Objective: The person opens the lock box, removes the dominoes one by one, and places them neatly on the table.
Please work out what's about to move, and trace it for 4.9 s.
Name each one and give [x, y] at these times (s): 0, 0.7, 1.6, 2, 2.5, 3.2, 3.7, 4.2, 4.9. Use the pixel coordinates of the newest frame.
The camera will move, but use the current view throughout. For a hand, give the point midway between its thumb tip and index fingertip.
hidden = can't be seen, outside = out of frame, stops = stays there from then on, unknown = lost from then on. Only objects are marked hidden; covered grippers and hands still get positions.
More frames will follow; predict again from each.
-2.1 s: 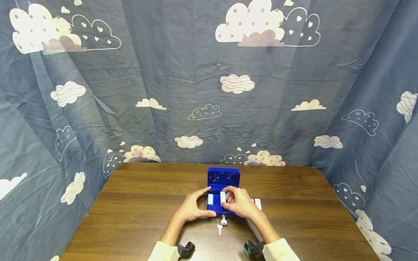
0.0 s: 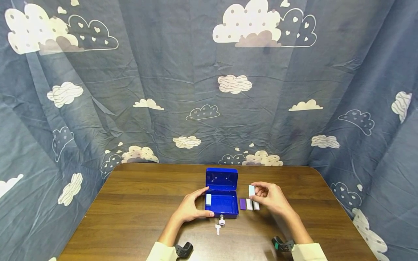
light blue domino: [251, 191] [258, 193] [264, 194] [265, 196] [264, 199] [263, 202] stops
right hand: [256, 191] [261, 192] [268, 194] [270, 195] [269, 198] [267, 201] stops

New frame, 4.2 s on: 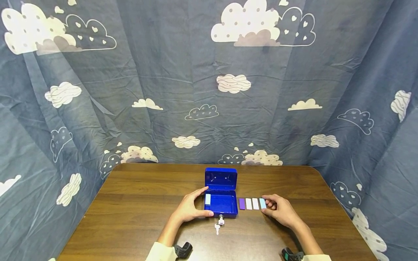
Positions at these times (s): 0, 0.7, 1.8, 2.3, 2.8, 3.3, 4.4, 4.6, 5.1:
right hand: [267, 202] [268, 202] [263, 196] [255, 195] [246, 193] [239, 192] [222, 192] [220, 193] [216, 196]

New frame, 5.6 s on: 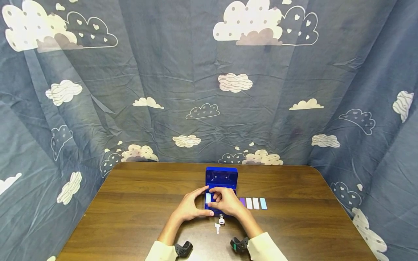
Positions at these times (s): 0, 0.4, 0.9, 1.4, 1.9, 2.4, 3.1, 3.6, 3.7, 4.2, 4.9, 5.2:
light blue domino: [208, 198] [208, 198] [208, 199] [208, 199] [208, 199] [211, 197] [217, 196] [222, 194] [224, 194] [229, 192] [237, 192] [243, 191]
right hand: [215, 198] [214, 198] [215, 200] [214, 200] [215, 199] [218, 198] [223, 196] [228, 195] [229, 195] [235, 193] [243, 192] [248, 192]

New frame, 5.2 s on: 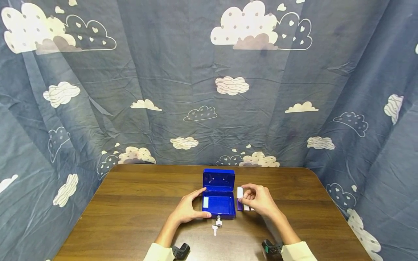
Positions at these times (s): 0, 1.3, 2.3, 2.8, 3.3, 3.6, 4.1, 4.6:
light blue domino: [240, 193] [254, 194] [263, 197] [265, 200] [267, 201] stops
right hand: [245, 194] [259, 195] [268, 197] [270, 200] [271, 201] stops

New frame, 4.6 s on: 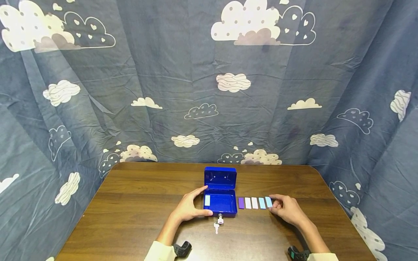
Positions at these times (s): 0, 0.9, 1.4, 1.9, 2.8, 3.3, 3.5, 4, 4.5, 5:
right hand: [274, 201] [275, 201] [275, 199] [270, 195] [255, 188] [244, 187] [241, 186] [233, 188] [227, 189] [222, 191]

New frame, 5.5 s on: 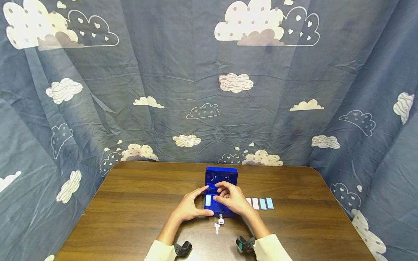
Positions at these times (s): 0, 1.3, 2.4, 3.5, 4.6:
light blue domino: [208, 200] [208, 200] [209, 200] [216, 198] [225, 195]
right hand: [220, 192] [214, 200] [215, 200] [222, 198] [230, 195]

